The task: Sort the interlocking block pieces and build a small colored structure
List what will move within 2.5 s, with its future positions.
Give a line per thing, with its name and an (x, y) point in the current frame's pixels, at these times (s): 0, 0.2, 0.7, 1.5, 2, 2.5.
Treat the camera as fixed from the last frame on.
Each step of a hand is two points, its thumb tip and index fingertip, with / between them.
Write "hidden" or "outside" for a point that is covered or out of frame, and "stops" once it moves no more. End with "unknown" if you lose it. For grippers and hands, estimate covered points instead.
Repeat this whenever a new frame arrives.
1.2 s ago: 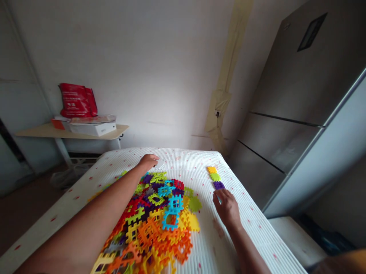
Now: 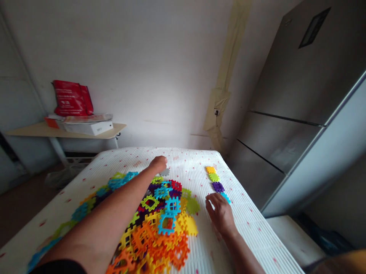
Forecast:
left hand: (169, 165)/(167, 161) (165, 167)/(163, 165) (102, 204)/(110, 202) (68, 233)/(73, 223) (57, 233)/(65, 226) (43, 237)/(53, 231)
right hand: (209, 200)/(206, 203) (207, 201)/(204, 203) (199, 210)/(197, 215) (199, 208)/(196, 211) stops

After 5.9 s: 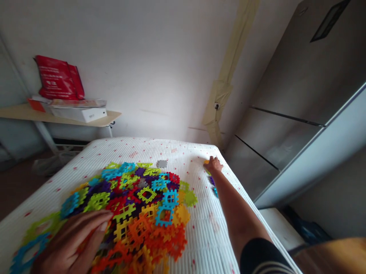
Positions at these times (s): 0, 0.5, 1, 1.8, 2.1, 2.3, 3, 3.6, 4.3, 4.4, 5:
yellow solid square block: (183, 214) (187, 217) (181, 204) (180, 200) (202, 174) (212, 160) (208, 161) stops
yellow solid square block: hidden hidden hidden hidden hidden hidden hidden hidden (191, 205) (191, 205) (186, 196)
right hand: (206, 163)/(209, 159) (204, 203)/(201, 208) (198, 202)/(195, 202) (177, 210)/(179, 206) (200, 179)/(203, 169) (210, 165)/(213, 159) (207, 164)/(211, 162) (206, 163)/(210, 157) (197, 200)/(190, 192) (195, 208)/(190, 195) (190, 193)/(188, 194)

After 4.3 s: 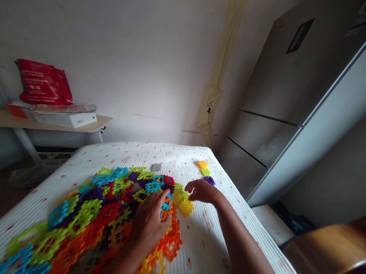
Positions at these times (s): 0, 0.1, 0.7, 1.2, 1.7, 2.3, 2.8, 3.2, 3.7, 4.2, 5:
yellow solid square block: (186, 206) (186, 206) (180, 197) (165, 186) (158, 194) (156, 195) (157, 194) (204, 160) (202, 163) stops
left hand: (164, 212)/(169, 191) (162, 212)/(168, 192) (166, 209)/(170, 201) (158, 193)/(161, 191) (152, 190)/(151, 189) (152, 192)/(148, 187) stops
right hand: (190, 200)/(184, 193) (189, 209)/(184, 196) (184, 194)/(182, 195) (173, 186)/(175, 187) (167, 196)/(167, 194) (163, 202)/(157, 187) (156, 205)/(160, 186) (202, 163)/(206, 160) (202, 167)/(205, 163) (197, 166)/(202, 160) (186, 177)/(186, 169)

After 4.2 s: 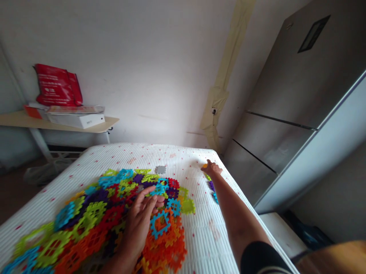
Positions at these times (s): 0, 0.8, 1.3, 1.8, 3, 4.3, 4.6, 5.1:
yellow solid square block: hidden hidden (180, 203) (179, 205) (167, 199) (207, 166) stops
left hand: (156, 194)/(154, 189) (157, 194)/(155, 189) (158, 195)/(156, 191) (168, 208)/(170, 199) (160, 196)/(157, 202) (158, 196)/(158, 196) stops
right hand: (203, 169)/(207, 163) (191, 181)/(191, 172) (178, 209)/(177, 199) (183, 199)/(183, 204) (166, 208)/(168, 191) (207, 169)/(210, 167) (207, 169)/(210, 166) (194, 210)/(188, 197)

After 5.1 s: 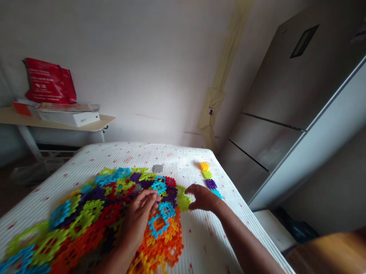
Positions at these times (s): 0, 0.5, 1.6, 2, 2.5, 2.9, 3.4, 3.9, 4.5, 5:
lime green solid square block: (184, 202) (185, 197) (184, 182) (208, 172) stops
lime green window block: (180, 191) (180, 191) (180, 191) (180, 191) (180, 191) (180, 191) (180, 191) (179, 188) (172, 202) (175, 205)
left hand: (157, 193)/(156, 194) (166, 200)/(165, 197) (164, 196)/(159, 190) (163, 195)/(159, 190) (161, 195)/(157, 191) (161, 195)/(157, 190) (159, 194)/(157, 190) (162, 197)/(161, 193) (165, 198)/(164, 193) (167, 200)/(166, 195)
right hand: (191, 207)/(185, 194) (188, 198)/(186, 195) (182, 189)/(185, 177) (208, 175)/(212, 174) (206, 176)/(210, 174) (206, 175)/(210, 173) (186, 193)/(183, 182) (181, 195)/(179, 191) (176, 193)/(174, 201) (175, 193)/(175, 202)

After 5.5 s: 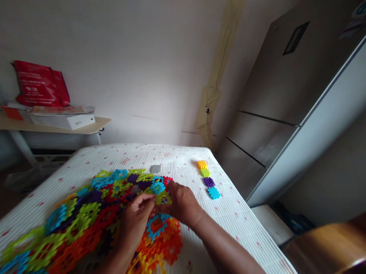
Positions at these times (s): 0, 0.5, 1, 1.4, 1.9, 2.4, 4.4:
lime green window block: (164, 199) (191, 175) (194, 175) (196, 175) stops
purple square block: hidden (173, 195) (173, 195) (173, 195) (173, 195) (173, 195) (161, 191)
left hand: (157, 197)/(155, 199) (160, 197)/(157, 195) (160, 198)/(157, 196) (159, 197)/(156, 197) (159, 198)/(157, 196) (160, 198)/(157, 197) (150, 192)/(154, 195)
right hand: (158, 209)/(167, 193) (190, 178)/(193, 175) (185, 182)/(189, 181) (180, 184)/(189, 181) (183, 181)/(190, 178) (184, 180)/(190, 178) (169, 193)/(167, 191)

